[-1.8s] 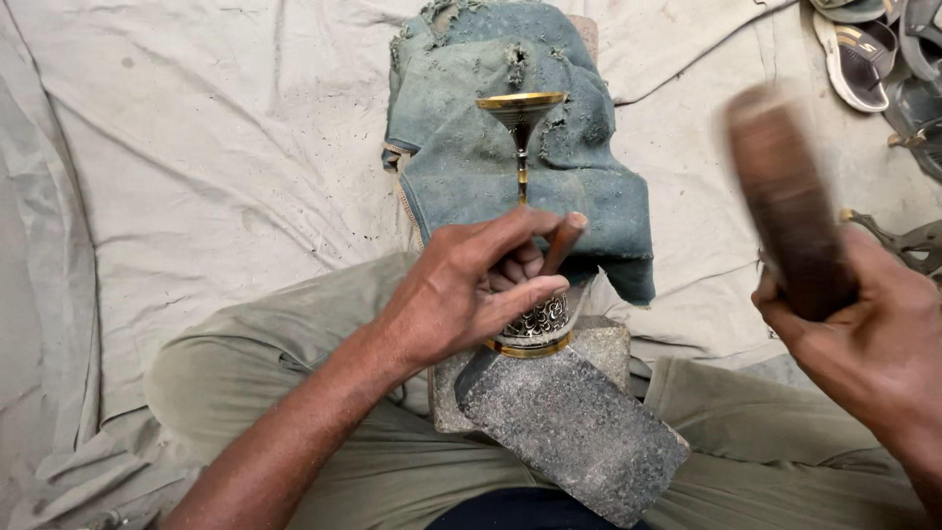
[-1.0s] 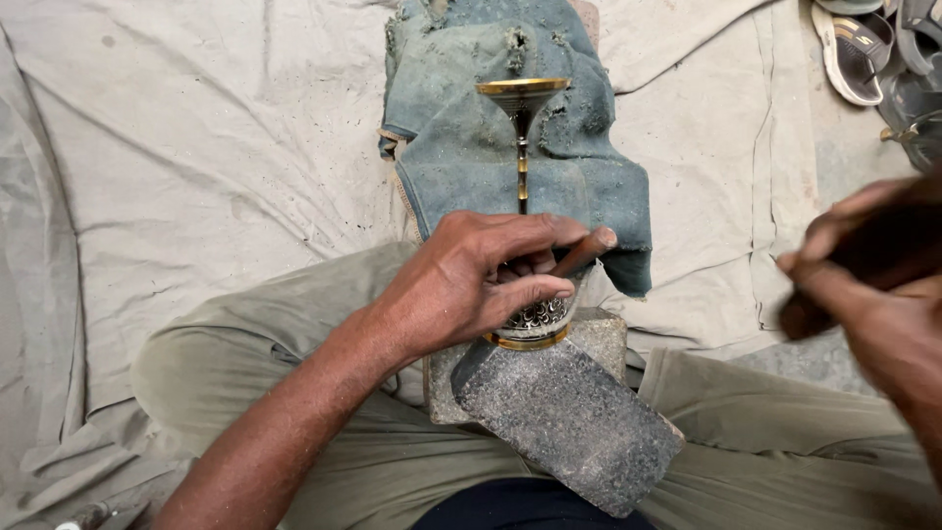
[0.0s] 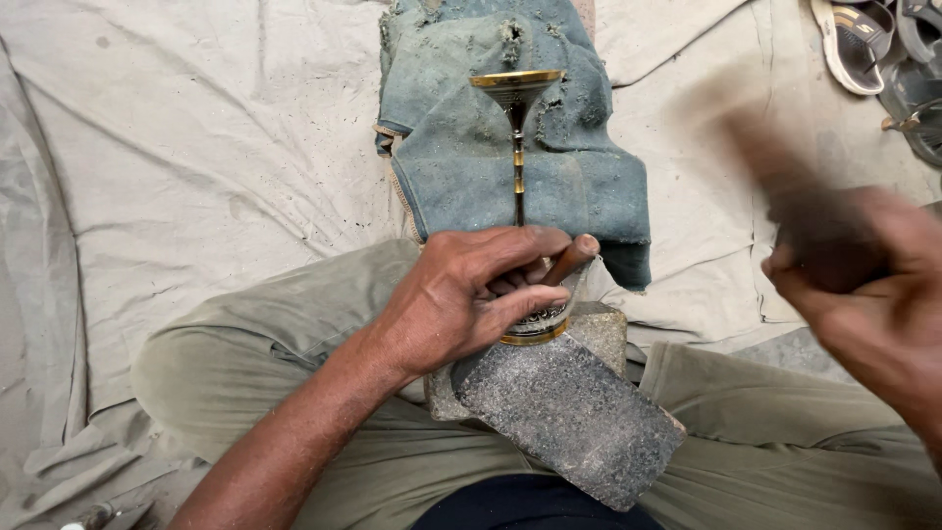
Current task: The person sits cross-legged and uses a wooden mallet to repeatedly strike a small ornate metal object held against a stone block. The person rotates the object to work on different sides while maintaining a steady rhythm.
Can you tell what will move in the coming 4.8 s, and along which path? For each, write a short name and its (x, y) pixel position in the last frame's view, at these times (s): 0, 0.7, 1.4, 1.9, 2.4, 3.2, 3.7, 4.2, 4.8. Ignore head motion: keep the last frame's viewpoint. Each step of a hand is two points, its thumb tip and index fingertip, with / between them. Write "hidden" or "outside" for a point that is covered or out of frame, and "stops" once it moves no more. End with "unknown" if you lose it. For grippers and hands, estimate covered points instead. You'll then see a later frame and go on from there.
wooden mallet stick: (787, 191) (804, 159) (726, 231) (781, 95) (715, 130) (679, 131) (682, 128) stops
small brown chisel: (567, 262) (546, 262) (525, 280) (474, 292) (437, 289) (441, 306) (444, 307) (432, 294) (449, 381)
ornate metal goblet: (531, 299) (531, 299) (531, 299) (512, 273) (504, 274) (490, 276) (494, 279) (492, 274) (514, 278)
left hand: (564, 307)/(574, 246) (560, 303)/(552, 250) (542, 302)/(537, 251) (549, 329)/(462, 247) (490, 331)/(448, 242) (507, 334)/(432, 251) (513, 337)/(440, 254) (484, 328)/(445, 246) (496, 340)/(497, 316)
right hand: (770, 261)/(781, 226) (775, 260)/(786, 211) (838, 287)/(821, 243) (749, 210)/(757, 175) (707, 221)/(711, 192) (685, 216)/(690, 197) stops

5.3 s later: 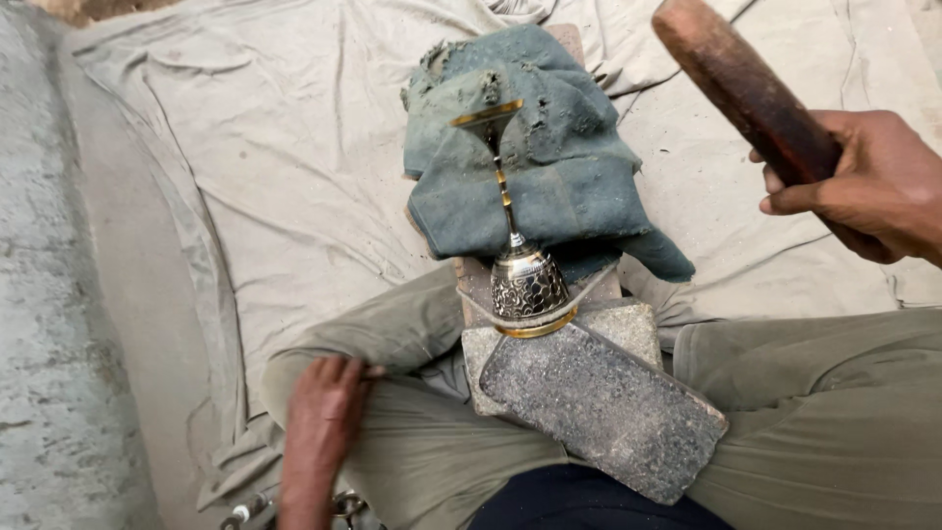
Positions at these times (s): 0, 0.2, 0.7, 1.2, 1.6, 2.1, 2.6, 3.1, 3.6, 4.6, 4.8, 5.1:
wooden mallet stick: (770, 121) (822, 115) (903, 172) (917, 158) (772, 266) (728, 266) (784, 298) (768, 323) (844, 312) (868, 294) (780, 286) (821, 274)
small brown chisel: (368, 371) (366, 362) (438, 360) (471, 396) (453, 359) (547, 283) (597, 280) (618, 298) (615, 297) (613, 284) (613, 280) (615, 277)
left hand: (371, 378)/(368, 354) (364, 372)/(363, 353) (453, 356)/(451, 336) (491, 416)/(472, 381) (472, 382)/(461, 349) (560, 316)/(564, 267) (587, 316)/(604, 273) (590, 314)/(627, 277) (595, 317)/(623, 277) (603, 307)/(619, 266) (607, 305)/(623, 264) (598, 304)/(623, 255)
right hand: (769, 207)/(761, 169) (820, 207)/(814, 164) outside (791, 115)/(834, 115) (711, 189)/(693, 191) (712, 245)/(715, 247) (721, 363)/(732, 335) (723, 357)/(744, 333) (745, 354)/(762, 331) (753, 327)/(774, 299) (767, 331)/(780, 304) (765, 323)/(783, 300)

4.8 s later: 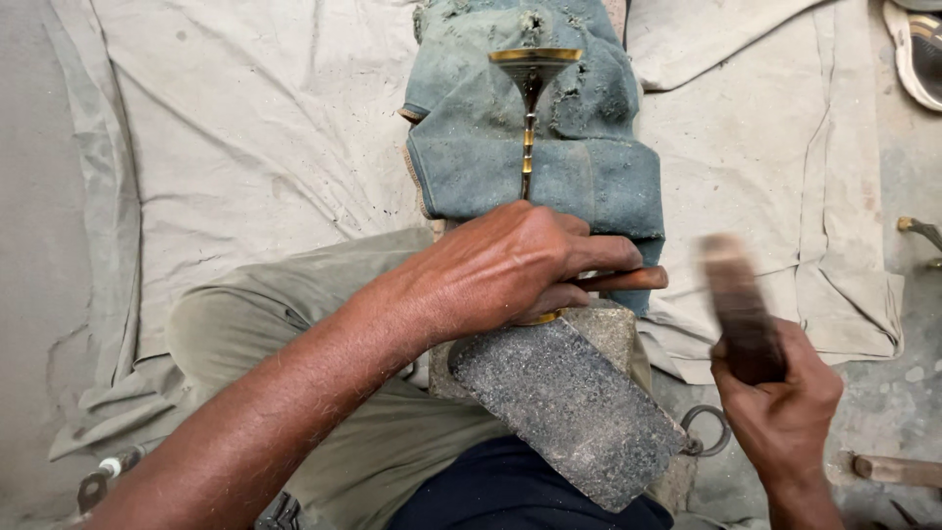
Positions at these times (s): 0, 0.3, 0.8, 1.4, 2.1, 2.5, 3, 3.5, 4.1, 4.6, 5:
wooden mallet stick: (742, 314) (786, 310) (786, 299) (844, 298) (729, 296) (824, 207) (792, 115) (756, 120) (676, 154) (833, 95) (702, 145)
small brown chisel: (615, 280) (619, 276) (617, 272) (621, 276) (547, 202) (559, 190) (581, 202) (581, 199) (578, 195) (574, 194) (567, 193)
left hand: (602, 304)/(630, 265) (593, 301)/(634, 256) (588, 301)/(633, 253) (596, 300)/(628, 260) (552, 250)/(556, 177) (566, 243)/(573, 173) (573, 246)/(586, 177) (573, 248)/(589, 175) (572, 243)/(581, 169) (572, 242)/(578, 170) (568, 240)/(571, 167)
right hand: (719, 353)/(739, 331) (723, 347)/(746, 328) (732, 340)/(759, 314) (750, 330)/(779, 302) (664, 346)/(683, 314) (715, 294)/(731, 261) (757, 240)/(757, 194) (735, 213)/(740, 185) (742, 207)/(735, 169) (740, 201)/(752, 148) (762, 226)/(760, 181)

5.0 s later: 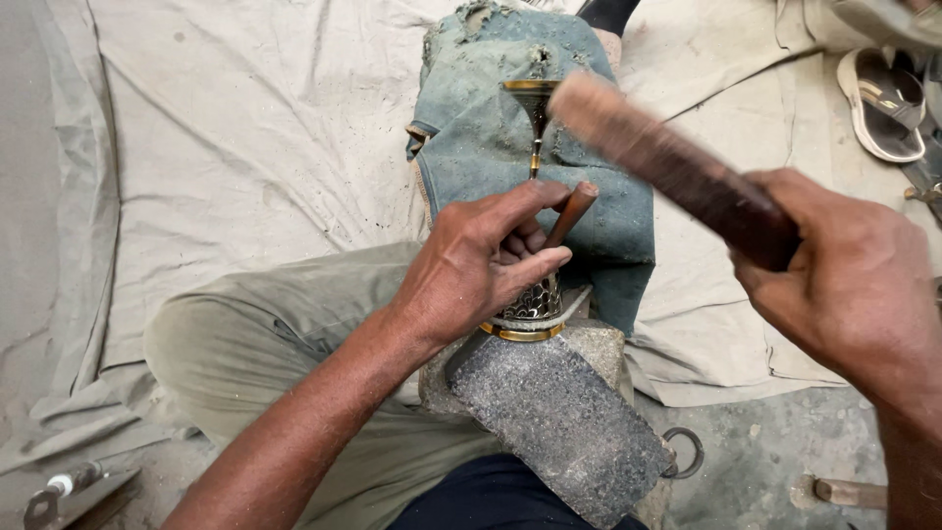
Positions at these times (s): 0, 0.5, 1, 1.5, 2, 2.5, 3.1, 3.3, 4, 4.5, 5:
wooden mallet stick: (689, 180) (728, 199) (862, 172) (867, 168) (786, 185) (796, 165) (748, 176) (719, 265) (726, 277) (791, 249) (827, 238)
small brown chisel: (567, 216) (567, 223) (549, 216) (563, 223) (539, 210) (548, 219) (506, 214) (537, 255) (596, 273) (589, 266) (591, 257)
left hand: (565, 262)/(572, 192) (562, 261)/(571, 196) (562, 263)/(559, 204) (562, 269)/(567, 209) (556, 251)/(549, 185) (554, 265)/(555, 204) (537, 256)/(523, 202) (546, 290)/(553, 229) (574, 305)/(605, 249) (568, 303)/(593, 253) (575, 294)/(588, 246)
right hand: (742, 257)/(741, 216) (768, 258)/(760, 216) (761, 255)/(795, 211) (757, 227)/(771, 191) (740, 282)/(758, 252) (730, 251)/(743, 215) (735, 261)/(755, 229) (678, 318)/(694, 288) (703, 352)/(711, 331) (712, 339)/(722, 302) (711, 311)/(733, 275)

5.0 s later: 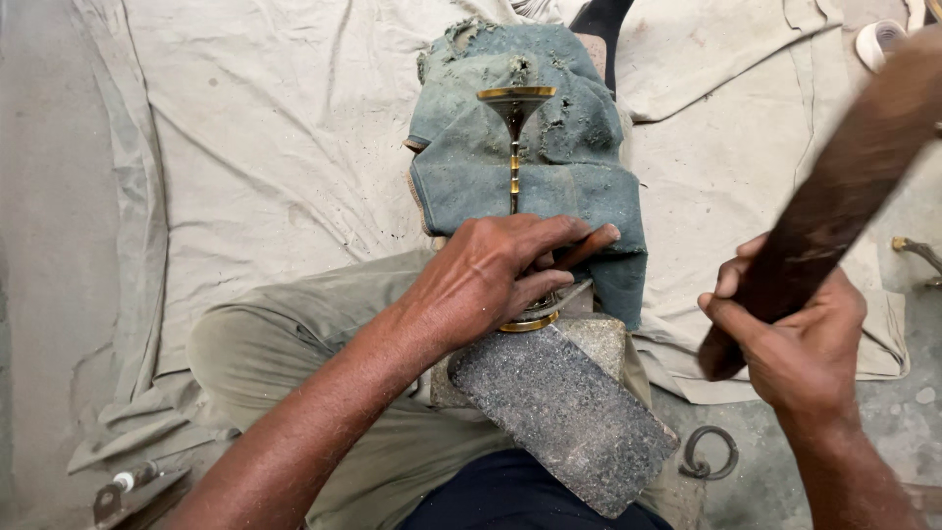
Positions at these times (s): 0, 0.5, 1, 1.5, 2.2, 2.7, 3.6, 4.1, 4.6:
wooden mallet stick: (827, 213) (730, 213) (684, 221) (688, 232) (739, 271) (756, 243) (832, 324) (768, 240) (791, 210)
small brown chisel: (583, 249) (584, 248) (584, 248) (582, 249) (578, 253) (573, 250) (542, 206) (571, 234) (578, 240)
left hand: (570, 286)/(579, 238) (570, 286)/(585, 232) (567, 287)/(583, 228) (568, 285)/(580, 226) (565, 285)/(581, 229) (564, 292)/(566, 244) (553, 259)/(562, 203) (559, 277)/(575, 224) (562, 281)/(580, 226)
right hand: (716, 297)/(734, 259) (706, 283)/(717, 253) (713, 286)/(716, 258) (712, 282)/(729, 246) (758, 328)/(771, 287) (739, 319)/(757, 300) (725, 337)/(744, 310) (713, 329)/(726, 287) (727, 302)/(740, 262)

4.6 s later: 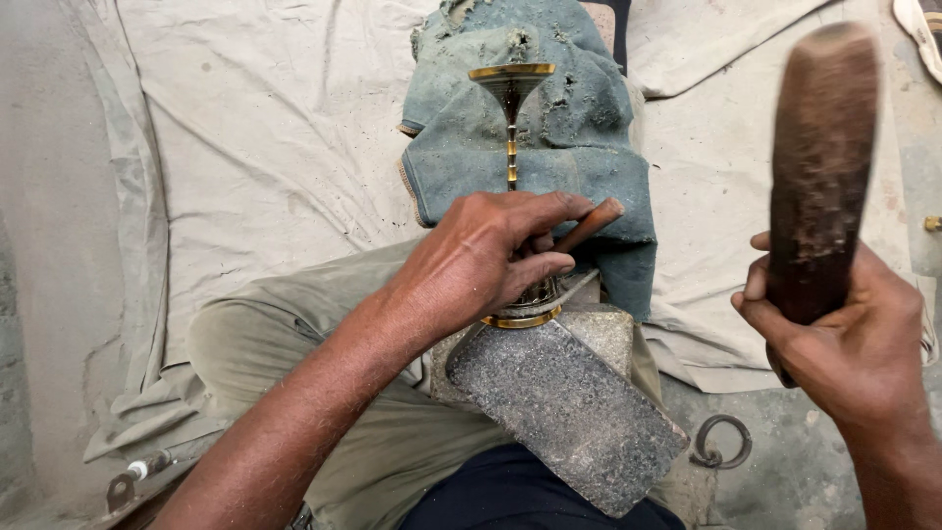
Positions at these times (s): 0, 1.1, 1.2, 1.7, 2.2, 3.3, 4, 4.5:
wooden mallet stick: (817, 191) (682, 180) (810, 142) (702, 152) (830, 140) (853, 156) (867, 178) (747, 197)
small brown chisel: (583, 228) (577, 220) (577, 219) (576, 219) (571, 215) (565, 219) (566, 222) (581, 232)
left hand: (567, 271)/(586, 212) (564, 264)/(578, 206) (566, 261)/(583, 198) (566, 263)/(577, 192) (563, 259)/(570, 186) (561, 254)/(565, 185) (567, 269)/(578, 200) (571, 272)/(572, 227)
right hand: (744, 291)/(759, 249) (723, 259)/(725, 222) (713, 236)/(735, 184) (719, 238)/(727, 203) (714, 237)/(733, 179) (730, 244)/(751, 192) (747, 251)/(781, 200) (754, 283)/(760, 246)

